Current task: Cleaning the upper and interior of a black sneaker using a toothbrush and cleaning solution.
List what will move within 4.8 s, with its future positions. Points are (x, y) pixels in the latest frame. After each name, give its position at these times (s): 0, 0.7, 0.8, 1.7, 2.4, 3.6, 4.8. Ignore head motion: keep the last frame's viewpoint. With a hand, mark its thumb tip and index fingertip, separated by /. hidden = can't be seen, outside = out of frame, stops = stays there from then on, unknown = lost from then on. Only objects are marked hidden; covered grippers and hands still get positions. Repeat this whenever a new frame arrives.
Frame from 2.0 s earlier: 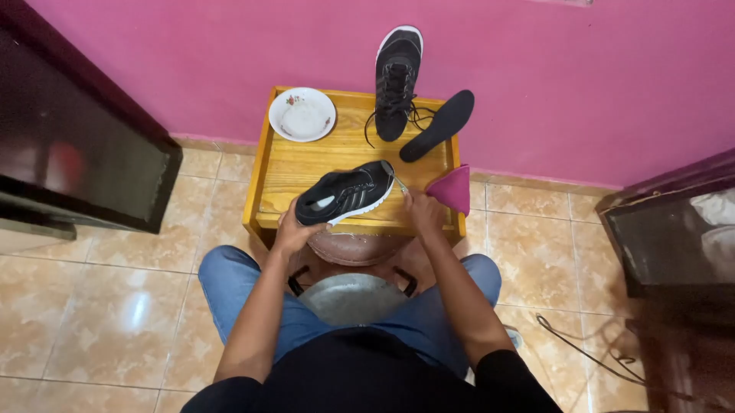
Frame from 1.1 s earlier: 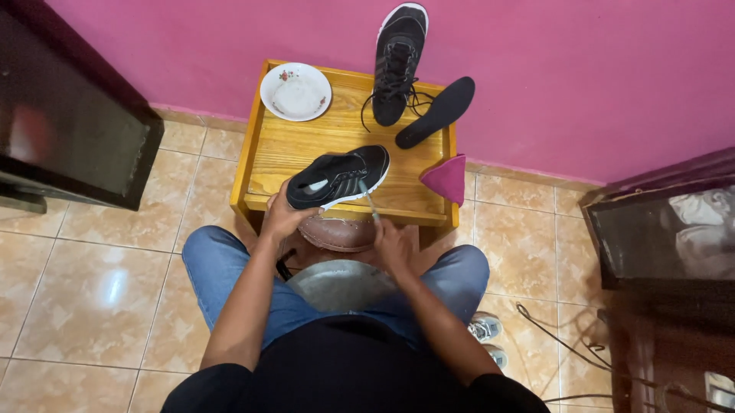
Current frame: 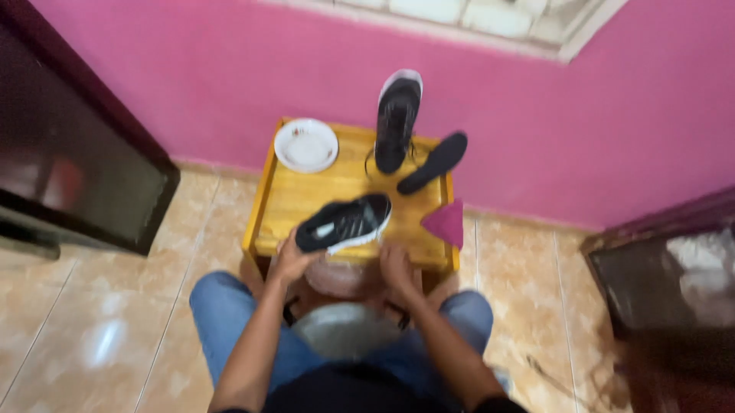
black sneaker without laces: (343, 224) (350, 222) (355, 226) (323, 232) (328, 233) (338, 251) (346, 247)
toothbrush: (376, 229) (398, 222) (390, 230) (366, 239) (405, 235) (443, 227) (355, 287)
left hand: (329, 252)/(309, 223) (338, 250)/(315, 218) (342, 255)/(320, 222) (310, 263)/(284, 243) (304, 270)/(275, 249) (321, 312)/(268, 260) (329, 286)/(297, 267)
right hand: (382, 246)/(384, 253) (402, 235)/(399, 238) (400, 247)/(398, 255) (380, 255)/(377, 267) (417, 262)/(410, 268) (462, 264)/(449, 269) (378, 306)/(382, 319)

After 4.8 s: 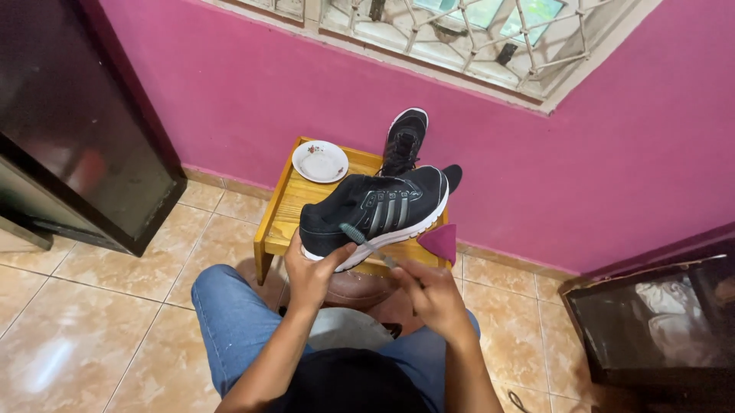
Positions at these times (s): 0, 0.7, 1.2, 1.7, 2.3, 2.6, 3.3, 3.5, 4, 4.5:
toothbrush: (377, 252) (369, 254) (387, 231) (386, 244) (383, 256) (385, 257) (386, 262) (388, 262) (404, 253) (404, 253)
left hand: (358, 245)/(331, 229) (360, 251)/(325, 225) (362, 252)/(324, 226) (368, 252)/(325, 216) (382, 263)/(344, 221) (377, 259)/(343, 221) (377, 266)/(340, 221) (365, 261)/(333, 225) (361, 259)/(331, 234) (361, 257)/(332, 234)
right hand: (396, 269)/(397, 282) (389, 274)/(387, 283) (399, 254)/(393, 262) (402, 263)/(396, 270) (401, 275)/(397, 285) (403, 276)/(402, 285) (405, 278)/(405, 288) (409, 281)/(407, 290) (424, 272)/(419, 274) (420, 271)/(416, 277)

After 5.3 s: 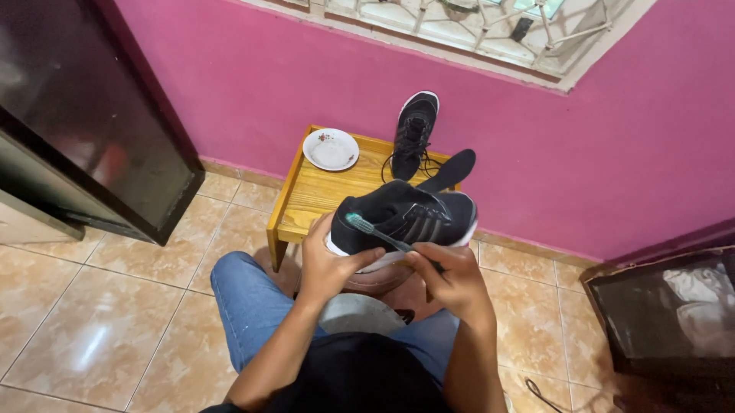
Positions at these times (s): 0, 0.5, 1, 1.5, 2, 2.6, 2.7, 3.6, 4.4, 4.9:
black sneaker without laces: (401, 223) (374, 200) (364, 191) (366, 190) (368, 194) (371, 193) (369, 192) (364, 193) (364, 181) (369, 183)
toothbrush: (393, 241) (410, 226) (394, 222) (388, 223) (395, 230) (389, 233) (403, 214) (385, 236) (398, 250) (414, 223)
left hand: (386, 253)/(357, 219) (364, 235)/(325, 198) (358, 230)/(310, 191) (357, 229)/(312, 192) (354, 231)/(323, 206) (360, 236)/(316, 197) (361, 234)/(315, 193) (378, 237)/(342, 199) (340, 224)/(352, 205) (336, 231)/(360, 214)
right hand: (410, 254)/(407, 266) (424, 245)/(422, 254) (408, 247)/(402, 254) (407, 249)/(402, 248) (410, 251)/(411, 271) (405, 251)/(399, 250) (418, 237)/(406, 244) (404, 255)/(402, 261) (417, 258)/(416, 261) (429, 240)/(436, 257)

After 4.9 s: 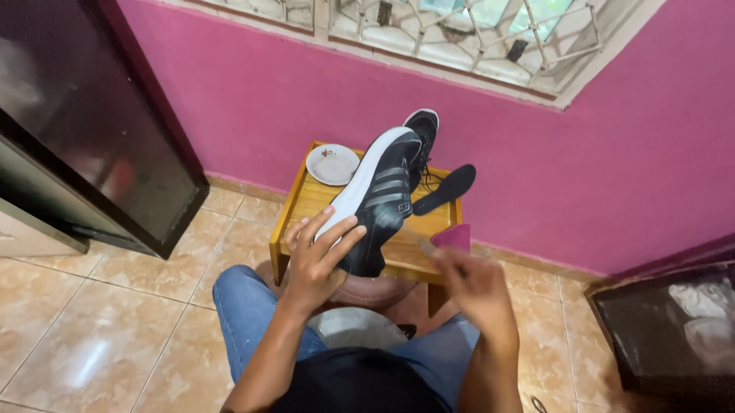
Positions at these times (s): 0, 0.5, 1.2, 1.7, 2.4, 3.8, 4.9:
black sneaker without laces: (374, 200) (374, 198) (389, 212) (396, 217) (410, 259) (401, 246) (371, 229)
toothbrush: (418, 239) (415, 235) (423, 235) (434, 237) (494, 168) (498, 167) (387, 243)
left hand: (341, 246)/(365, 230) (357, 245)/(350, 221) (372, 260)/(334, 211) (368, 268)/(335, 212) (365, 280)/(354, 223) (354, 265)/(346, 216) (377, 273)/(354, 242)
right hand: (433, 256)/(440, 273) (428, 254)/(425, 258) (432, 256)/(424, 254) (447, 256)/(440, 260) (518, 190)/(520, 179) (519, 188)/(520, 183) (394, 258)/(394, 273)

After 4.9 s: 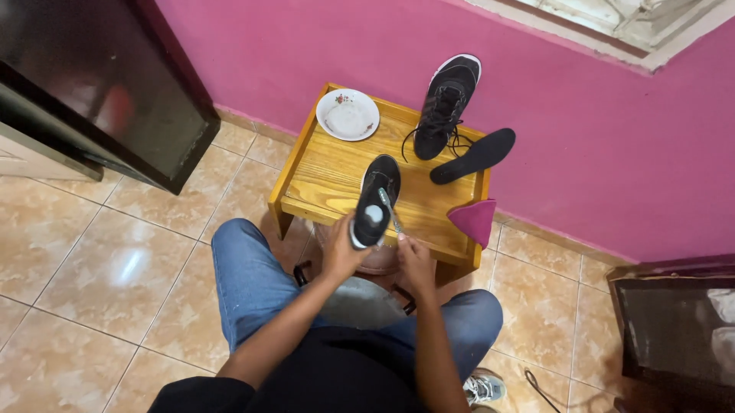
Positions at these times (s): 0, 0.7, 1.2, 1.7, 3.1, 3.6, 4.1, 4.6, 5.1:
black sneaker without laces: (376, 201) (388, 207) (385, 211) (378, 214) (381, 205) (373, 202) (365, 216) (365, 208) (369, 214)
toothbrush: (393, 217) (419, 220) (449, 218) (450, 198) (356, 201) (386, 193) (369, 203) (375, 191) (369, 207)
left hand: (377, 251)/(355, 214) (394, 200)/(391, 195) (357, 182)/(355, 189) (331, 191)/(333, 195) (341, 181)/(348, 182) (337, 175)/(344, 181) (347, 170)/(357, 176) (335, 165)/(357, 169) (336, 164)/(359, 169)
right hand: (399, 235)/(397, 250) (389, 238)/(405, 254) (422, 237)/(433, 249) (427, 222)/(439, 233) (364, 220)/(359, 207) (393, 219)/(392, 206) (378, 222)/(374, 208) (388, 222)/(384, 204) (382, 236)/(377, 218)

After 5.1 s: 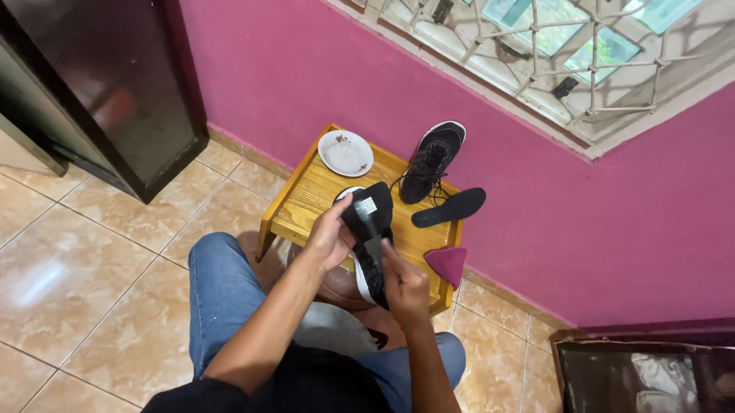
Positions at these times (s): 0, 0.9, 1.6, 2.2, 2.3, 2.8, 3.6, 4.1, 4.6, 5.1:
black sneaker without laces: (372, 243) (384, 260) (375, 262) (371, 260) (374, 259) (378, 275) (377, 285) (372, 288) (370, 265) (356, 264)
toothbrush: (377, 235) (400, 227) (387, 236) (386, 231) (388, 229) (405, 235) (415, 268) (397, 284) (434, 249) (395, 252)
left hand: (350, 194)/(367, 202) (359, 198)/(380, 209) (349, 202)/(368, 206) (358, 204)/(373, 208) (354, 205)/(370, 209) (353, 201)/(370, 206) (352, 206)/(373, 216) (380, 219)/(382, 223) (384, 201)/(376, 209) (369, 201)/(365, 211)
right hand: (385, 263)/(383, 246) (412, 261)/(405, 239) (402, 266)/(395, 247) (398, 267)/(396, 242) (405, 270)/(398, 242) (426, 265)/(412, 242) (426, 274)/(429, 277) (413, 282)/(417, 277) (440, 256)/(448, 255) (402, 260)/(410, 274)

